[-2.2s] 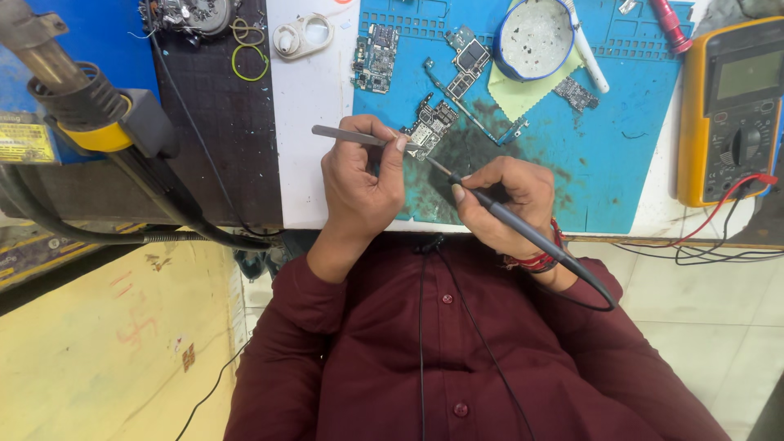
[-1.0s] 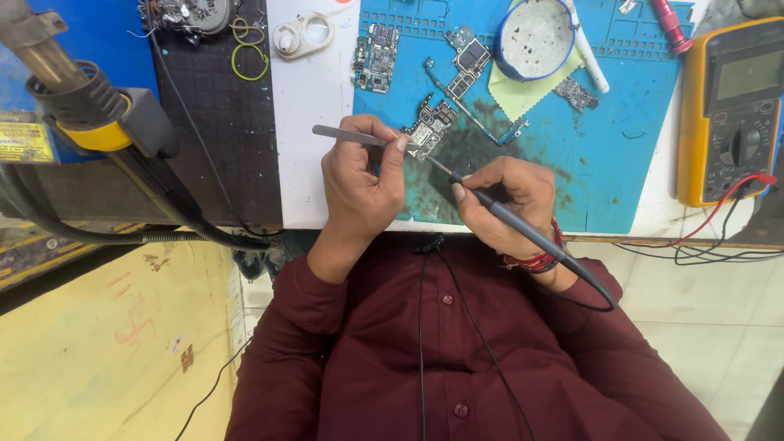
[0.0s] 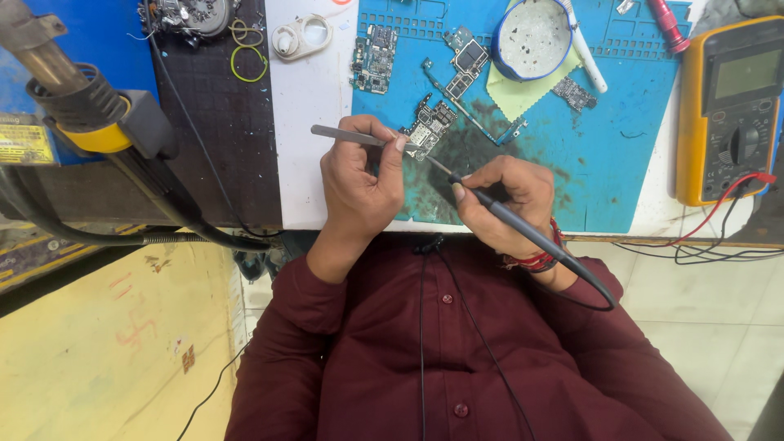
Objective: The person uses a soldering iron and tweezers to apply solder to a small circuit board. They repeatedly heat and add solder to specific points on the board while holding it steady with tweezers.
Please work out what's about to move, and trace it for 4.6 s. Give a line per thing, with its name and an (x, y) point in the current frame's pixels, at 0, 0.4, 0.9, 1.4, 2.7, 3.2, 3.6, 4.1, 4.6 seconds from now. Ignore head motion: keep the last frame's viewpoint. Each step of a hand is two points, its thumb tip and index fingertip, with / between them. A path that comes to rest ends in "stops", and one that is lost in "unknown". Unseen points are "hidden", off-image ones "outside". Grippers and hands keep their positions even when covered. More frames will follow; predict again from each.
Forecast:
grey soldering iron: (502, 213) (507, 213) (504, 213) (508, 209) (506, 198) (510, 198) (514, 197) (515, 191) (519, 190)
small black circuit board with silver shield: (429, 127) (429, 127) (429, 127) (429, 127) (428, 116) (433, 117) stops
left hand: (402, 137)/(386, 131) (406, 136)/(390, 132) (403, 136)/(389, 132) (402, 134)/(388, 129) (397, 126)/(383, 119) (402, 128)/(388, 121) stops
right hand: (459, 187)/(472, 185) (465, 186)/(476, 184) (462, 186)/(475, 185) (465, 182)/(479, 179) (463, 171)/(475, 167) (468, 170)/(480, 166) (472, 167)/(483, 165) (472, 163)/(484, 159) (478, 159)/(488, 157)

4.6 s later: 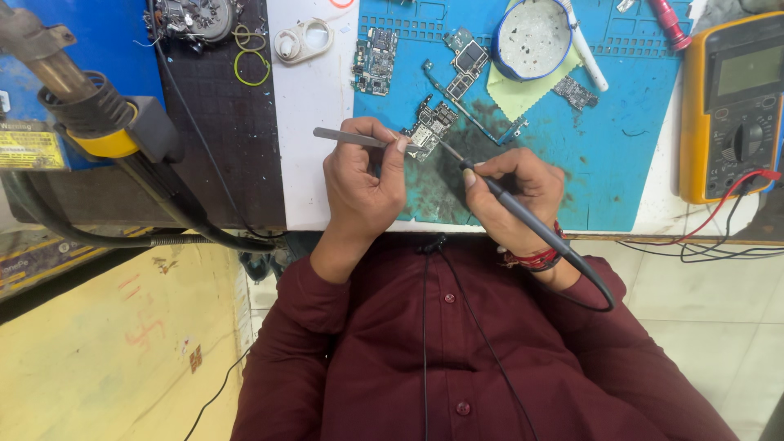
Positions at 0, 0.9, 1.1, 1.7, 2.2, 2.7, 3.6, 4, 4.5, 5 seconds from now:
grey soldering iron: (511, 203) (512, 204) (508, 202) (505, 200) (511, 200) (451, 181) (525, 213) (522, 213) stops
metal tweezers: (366, 141) (362, 144) (366, 145) (366, 142) (364, 148) (324, 159) (374, 151) (372, 153) stops
small black circuit board with silver shield: (431, 129) (429, 129) (425, 128) (421, 126) (420, 132) (419, 147) (438, 129) stops
left hand: (402, 139)/(388, 132) (401, 140)/(385, 136) (401, 139)/(388, 134) (399, 138)/(389, 133) (396, 143)/(386, 139) (356, 147)/(335, 138) (408, 146)/(399, 142) stops
right hand: (471, 172)/(481, 170) (475, 170)/(486, 170) (472, 169)/(484, 168) (466, 165)/(478, 164) (473, 166)/(482, 160) (448, 159)/(423, 127) (483, 179)/(494, 169) (475, 181)/(487, 176) stops

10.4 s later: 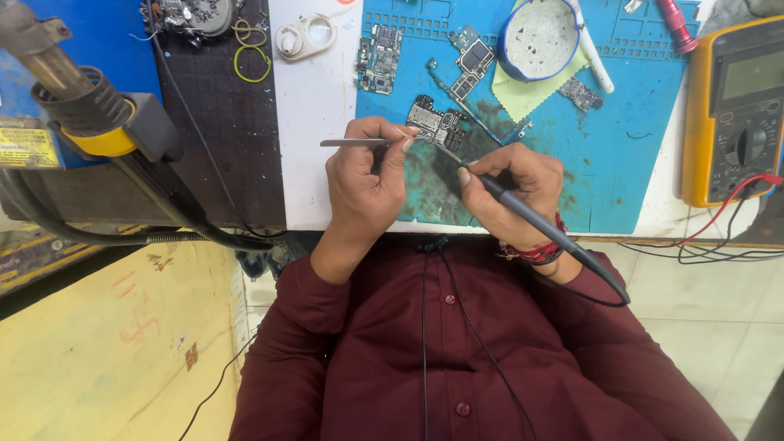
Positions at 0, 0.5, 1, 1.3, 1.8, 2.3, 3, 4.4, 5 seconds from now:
right hand: (465, 172)/(479, 171) (468, 168)/(483, 167) (480, 166)/(486, 160) (471, 170)/(477, 166) stops

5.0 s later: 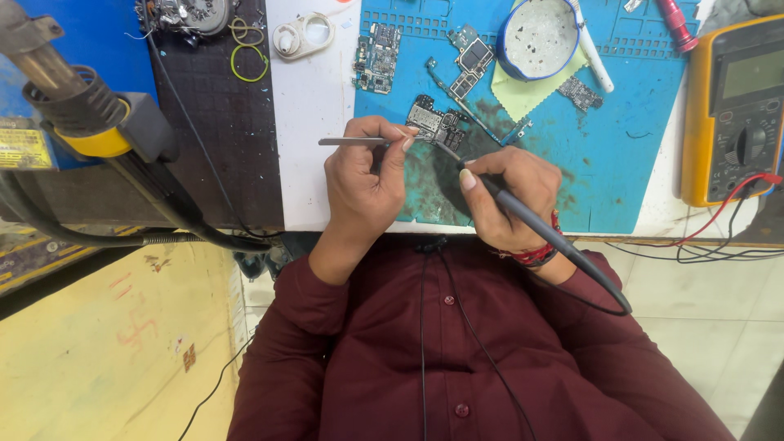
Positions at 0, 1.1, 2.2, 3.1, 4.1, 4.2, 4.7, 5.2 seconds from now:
grey soldering iron: (510, 202) (507, 206) (508, 205) (508, 207) (506, 185) (511, 185) (508, 208) (510, 210)
right hand: (468, 171)/(476, 169) (466, 172)/(478, 171) (468, 173)/(480, 172) (469, 175)/(479, 173) (480, 151)/(499, 133) (477, 152)/(490, 139) (468, 177)/(475, 173) (469, 176)/(478, 174)

